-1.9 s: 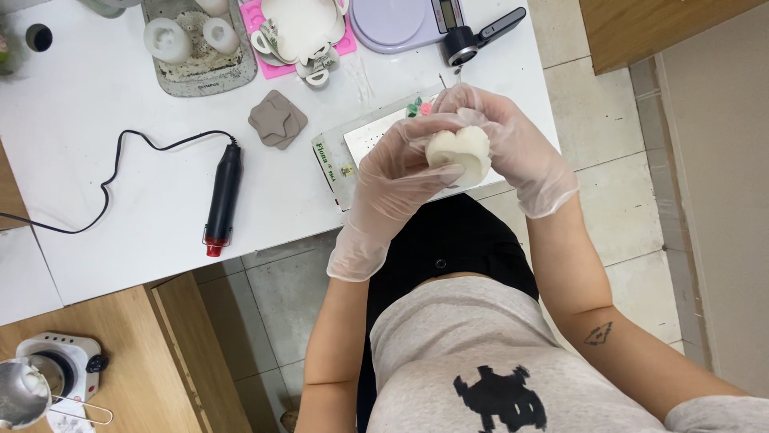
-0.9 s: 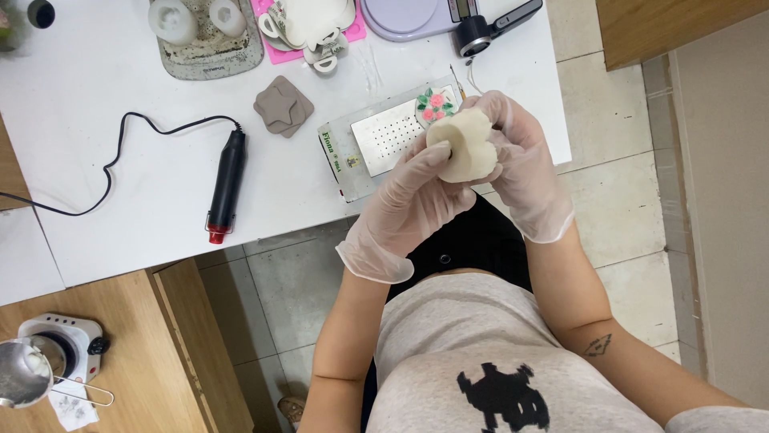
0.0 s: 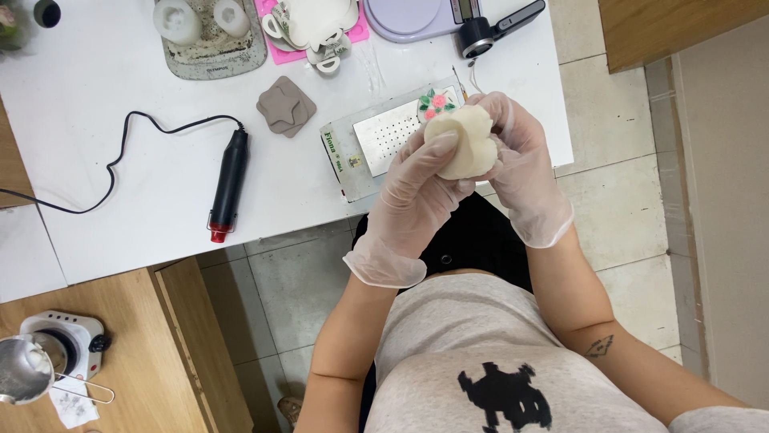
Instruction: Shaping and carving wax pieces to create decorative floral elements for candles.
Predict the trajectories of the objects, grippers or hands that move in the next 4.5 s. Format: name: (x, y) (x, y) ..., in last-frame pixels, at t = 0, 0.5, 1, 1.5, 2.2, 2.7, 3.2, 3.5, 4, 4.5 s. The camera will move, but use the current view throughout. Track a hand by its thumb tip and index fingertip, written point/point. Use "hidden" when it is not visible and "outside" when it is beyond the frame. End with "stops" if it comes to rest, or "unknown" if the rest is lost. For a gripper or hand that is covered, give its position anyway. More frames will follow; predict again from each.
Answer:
white wax flower: (463, 143) (465, 136) (464, 155) (474, 129) (450, 117) (403, 112) (420, 115) (412, 115) (394, 114) (396, 113)
left hand: (442, 139)/(463, 116) (433, 127)/(462, 114) (434, 142)/(469, 113) (459, 125)/(479, 90) (414, 108)/(464, 83) (383, 100)/(395, 78) (393, 103)/(410, 75) (395, 101)/(407, 77) (367, 101)/(390, 79) (369, 102)/(397, 75)
right hand: (465, 134)/(469, 128) (466, 138)/(470, 118) (479, 127)/(489, 134) (484, 115)/(523, 116) (489, 93)/(513, 72) (494, 115)/(486, 102) (448, 123)/(449, 102) (424, 120)/(431, 103) (410, 117)/(418, 100) (417, 124)/(418, 103)

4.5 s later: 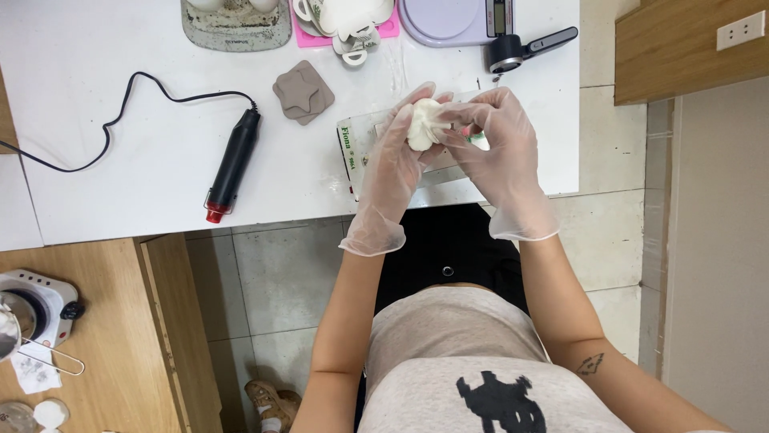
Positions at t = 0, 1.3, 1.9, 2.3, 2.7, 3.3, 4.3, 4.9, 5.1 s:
white wax flower: (424, 124) (468, 145) (460, 142) (444, 144) (430, 150) (418, 137) (422, 129) stops
pale yellow wax tulip: (519, 155) (519, 155) (519, 155) (519, 155) (519, 155) (519, 155) (514, 154) (439, 177) (398, 167)
left hand: (402, 110)/(431, 86) (436, 137)/(469, 99) (429, 134)/(464, 112) (419, 134)/(442, 115) (406, 139)/(415, 121) (330, 160)/(328, 144) (390, 175)/(414, 164) (420, 157)/(441, 153) (383, 146)/(403, 146)
right hand: (443, 138)/(448, 118) (485, 162)/(474, 131) (489, 164)/(517, 105) (457, 149)/(457, 128) (424, 186)/(432, 117) (413, 162)/(412, 100) (505, 160)/(520, 149) (438, 205)/(462, 172) (514, 130)/(521, 126)

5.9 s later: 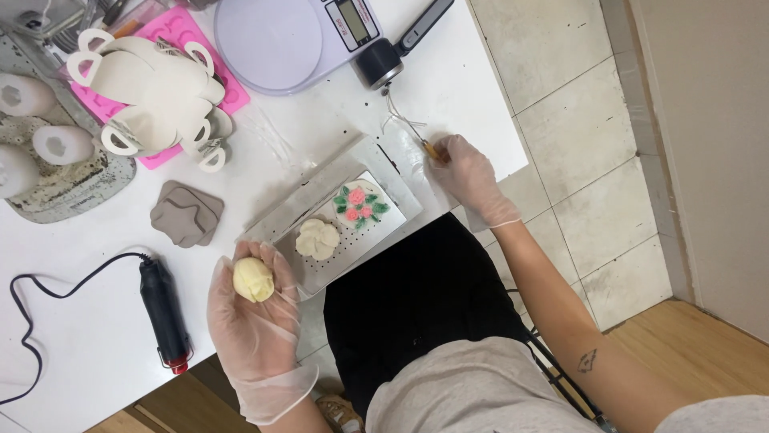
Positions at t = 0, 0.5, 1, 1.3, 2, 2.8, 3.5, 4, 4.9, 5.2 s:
pale yellow wax tulip: (254, 279) (260, 280) (260, 301) (264, 346) (260, 321) (222, 249) (206, 276) (215, 279) (208, 302) (224, 320)
wooden-handled awl: (427, 146) (447, 155) (441, 240) (391, 331) (462, 252) (464, 146) outside outside (463, 138) (427, 107)
white wick string: (398, 115) (398, 115) (398, 115) (398, 115) (398, 115) (427, 134) (272, 14) (328, 60) (386, 107) (386, 107)
left hand: (219, 269)/(243, 248) (223, 266)/(251, 246) (213, 277)/(245, 253) (223, 301)/(252, 272) (236, 278)/(253, 268) (205, 239)/(218, 230) (190, 262)/(202, 252) (201, 270)/(210, 261) (184, 289)/(195, 283) (202, 304)/(213, 296)
right hand: (433, 162)/(444, 150) (446, 172)/(457, 156) (437, 248)/(423, 232) (401, 346)/(388, 336) (397, 261)/(417, 246) (457, 152)/(462, 151) (284, 14)/(318, 3) (156, 0)/outside (450, 154)/(455, 136) (408, 118)/(418, 100)

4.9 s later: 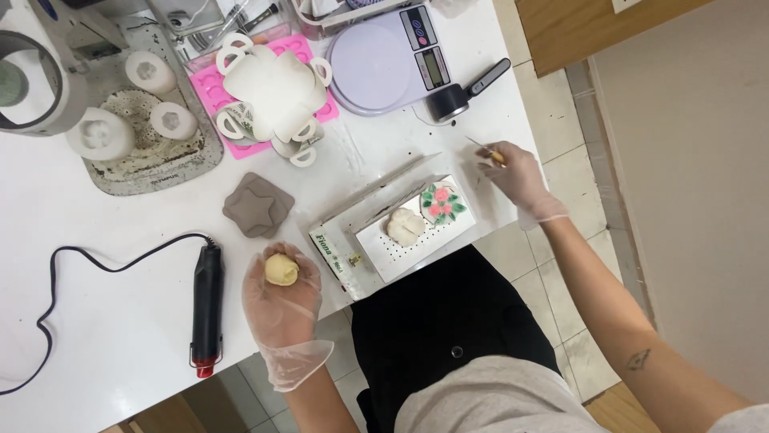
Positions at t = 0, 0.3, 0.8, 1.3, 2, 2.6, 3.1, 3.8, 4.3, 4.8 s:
pale yellow wax tulip: (281, 269) (295, 285) (299, 287) (297, 267) (289, 248) (375, 160) (440, 229) (466, 261) (460, 262) (451, 249)
wooden-handled awl: (491, 153) (460, 129) (447, 139) (447, 78) (395, 32) (532, 277) (587, 357) (590, 370) (565, 366) (550, 346)
white wick string: (430, 123) (430, 123) (424, 134) (415, 78) hidden hidden hidden hidden hidden hidden
left hand: (255, 258)/(265, 253) (272, 272)/(282, 267) (278, 276)/(291, 269) (276, 258)/(287, 250) (260, 247)/(284, 226) (312, 136)/(358, 116) (397, 197)/(442, 191) (429, 230)/(475, 229) (432, 234)/(456, 228) (423, 222)/(440, 216)
right hand: (479, 167)/(482, 153) (443, 137)/(451, 124) (445, 147)/(454, 142) (419, 84)/(429, 71) (397, 42)/(405, 55) (504, 277)/(537, 266) (559, 351)/(595, 347) (562, 367)/(596, 358) (539, 363)/(564, 357) (532, 345)/(545, 328)

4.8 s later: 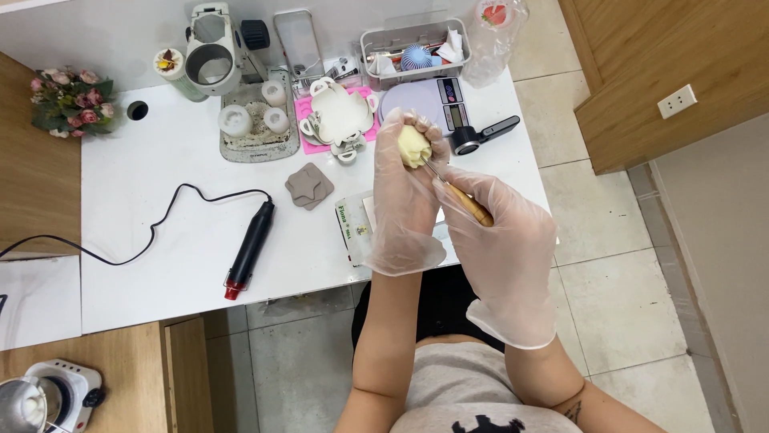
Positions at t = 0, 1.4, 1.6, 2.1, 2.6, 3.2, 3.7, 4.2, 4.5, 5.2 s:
pale yellow wax tulip: (413, 147) (374, 153) (373, 152) (376, 152) (379, 155) (365, 161) (363, 169) (337, 180) (341, 182) (345, 180)
wooden-handled awl: (457, 194) (427, 196) (426, 195) (421, 192) (423, 189) (404, 186) (406, 195) (387, 194) stops
left hand: (392, 115)/(406, 120) (353, 117)/(366, 133) (352, 116)/(367, 129) (355, 115)/(370, 131) (360, 122)/(373, 134) (346, 130)/(360, 116) (344, 142)/(353, 145) (315, 157)/(329, 158) (318, 159)/(333, 158) (322, 157)/(338, 161)
right hand: (442, 188)/(452, 177) (422, 206)/(443, 202) (422, 201)/(441, 206) (416, 201)/(437, 201) (413, 192)/(430, 192) (414, 208)/(429, 185) (409, 211)/(427, 200) (398, 201)/(417, 202) (400, 201)/(426, 207) (390, 203)/(410, 203)

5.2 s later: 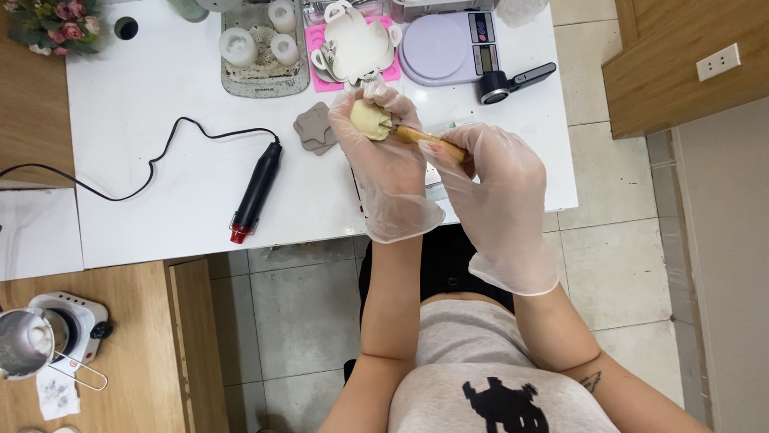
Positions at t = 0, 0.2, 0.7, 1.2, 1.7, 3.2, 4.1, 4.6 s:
pale yellow wax tulip: (370, 119) (383, 116) (392, 107) (370, 107) (362, 97) (497, 169) (499, 164) (487, 163)
wooden-handled awl: (421, 138) (419, 135) (428, 129) (426, 138) (506, 107) hidden hidden hidden
left hand: (346, 90)/(364, 96) (360, 88)/(376, 91) (360, 70)/(382, 78) (336, 70)/(357, 78) (333, 74)/(356, 67) (489, 154)/(500, 145) (449, 146)/(493, 143) (428, 140)/(482, 141)
right hand: (426, 147)/(449, 148) (422, 146)/(442, 147) (433, 142)/(455, 140) (432, 153)/(452, 148) (538, 112)/(530, 131) (484, 197)/(504, 129) (503, 198)/(517, 133) (502, 189)/(510, 128)

